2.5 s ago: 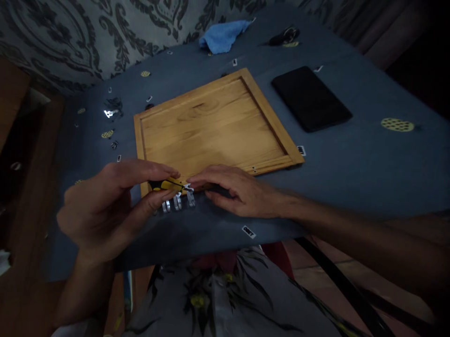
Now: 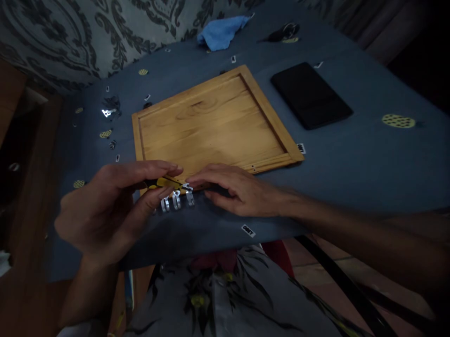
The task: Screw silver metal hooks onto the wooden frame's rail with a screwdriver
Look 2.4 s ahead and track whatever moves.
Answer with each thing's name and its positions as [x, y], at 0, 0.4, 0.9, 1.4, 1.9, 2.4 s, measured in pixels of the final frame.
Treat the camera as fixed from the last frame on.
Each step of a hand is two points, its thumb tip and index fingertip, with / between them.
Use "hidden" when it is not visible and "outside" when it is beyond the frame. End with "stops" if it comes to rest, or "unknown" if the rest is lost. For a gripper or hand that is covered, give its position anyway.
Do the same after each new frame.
yellow and black screwdriver: [167, 183] [168, 187] [167, 193] [152, 185] [161, 184] [167, 189]
left hand: [169, 192]/[165, 172] [170, 194]/[171, 180] [172, 203]/[183, 194] [153, 187]/[145, 170] [162, 187]/[157, 173] [168, 196]/[170, 179]

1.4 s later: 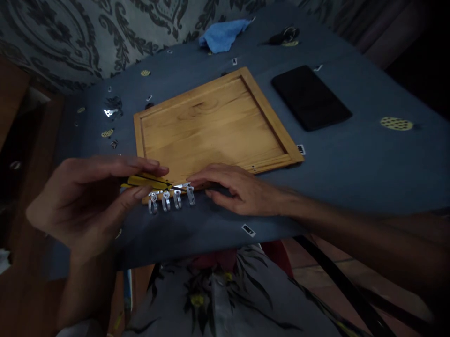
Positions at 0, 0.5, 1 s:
yellow and black screwdriver: [156, 183] [164, 182] [170, 187]
left hand: [156, 184]/[149, 168] [165, 185]/[162, 170] [171, 194]/[174, 177]

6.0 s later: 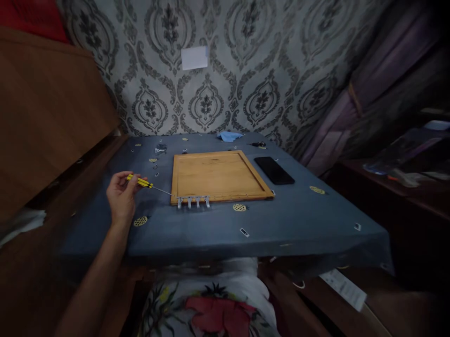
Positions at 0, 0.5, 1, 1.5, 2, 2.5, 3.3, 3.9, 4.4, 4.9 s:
yellow and black screwdriver: [148, 184] [165, 181] [181, 180] stops
silver metal hook: hidden hidden hidden hidden hidden [193, 162] [210, 171] [216, 181] [221, 195] [219, 196]
left hand: [132, 172]/[132, 169] [150, 172]/[151, 169] [166, 173]/[167, 170] [162, 149]/[160, 146] [161, 150]/[160, 148] [190, 156]/[189, 157] [205, 160]/[205, 164] [212, 182]/[211, 173] [209, 196]/[207, 185] [195, 174]/[196, 173]
right hand: [250, 272]/[251, 268] [240, 235]/[224, 234] [212, 178]/[206, 178] [214, 176]/[208, 179] [214, 177]/[208, 180] [214, 177]/[209, 173] [214, 179]/[214, 181] [218, 187]/[216, 189] [221, 201]/[222, 208] [220, 202]/[221, 207]

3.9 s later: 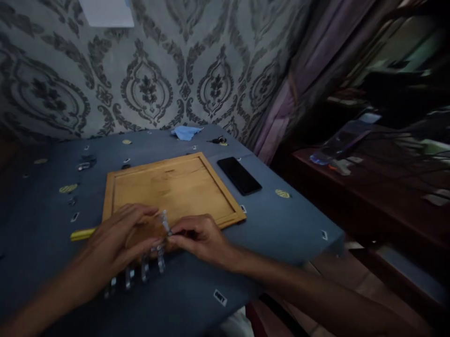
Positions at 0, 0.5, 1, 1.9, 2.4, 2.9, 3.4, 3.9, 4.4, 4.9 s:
silver metal hook: [166, 224] [176, 243] [174, 246] stops
left hand: [156, 235]/[157, 210] [152, 271]/[152, 232] [120, 235]/[128, 221] [176, 262]/[177, 228] [171, 262]/[175, 230] [174, 263]/[176, 229] stops
right hand: [168, 237]/[167, 237] [177, 260]/[180, 268] [175, 261]/[177, 267] [176, 262]/[178, 274] [182, 251]/[176, 254] stops

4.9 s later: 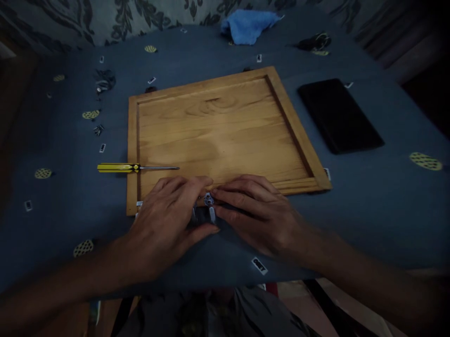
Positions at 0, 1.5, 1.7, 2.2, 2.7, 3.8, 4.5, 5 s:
left hand: [210, 221]/[213, 185] [207, 224]/[209, 181] [208, 225]/[209, 182] [209, 225]/[210, 182] [148, 164]/[148, 150] [97, 131]/[92, 124] [97, 134]/[93, 128] [98, 139]/[95, 134]
right hand: [223, 215]/[214, 213] [228, 217]/[215, 216] [227, 217]/[214, 215] [228, 218]/[214, 216] [230, 217]/[212, 215] [232, 210]/[211, 210] stops

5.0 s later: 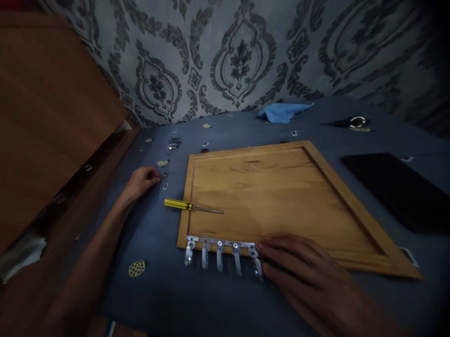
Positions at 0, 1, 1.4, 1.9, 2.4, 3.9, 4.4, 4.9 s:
left hand: [162, 178]/[160, 174] [162, 178]/[159, 174] [164, 177]/[162, 173] [163, 168]/[162, 168] [193, 188]/[190, 179] [263, 246]/[254, 247] [263, 247]/[256, 247] [273, 259]/[256, 246]

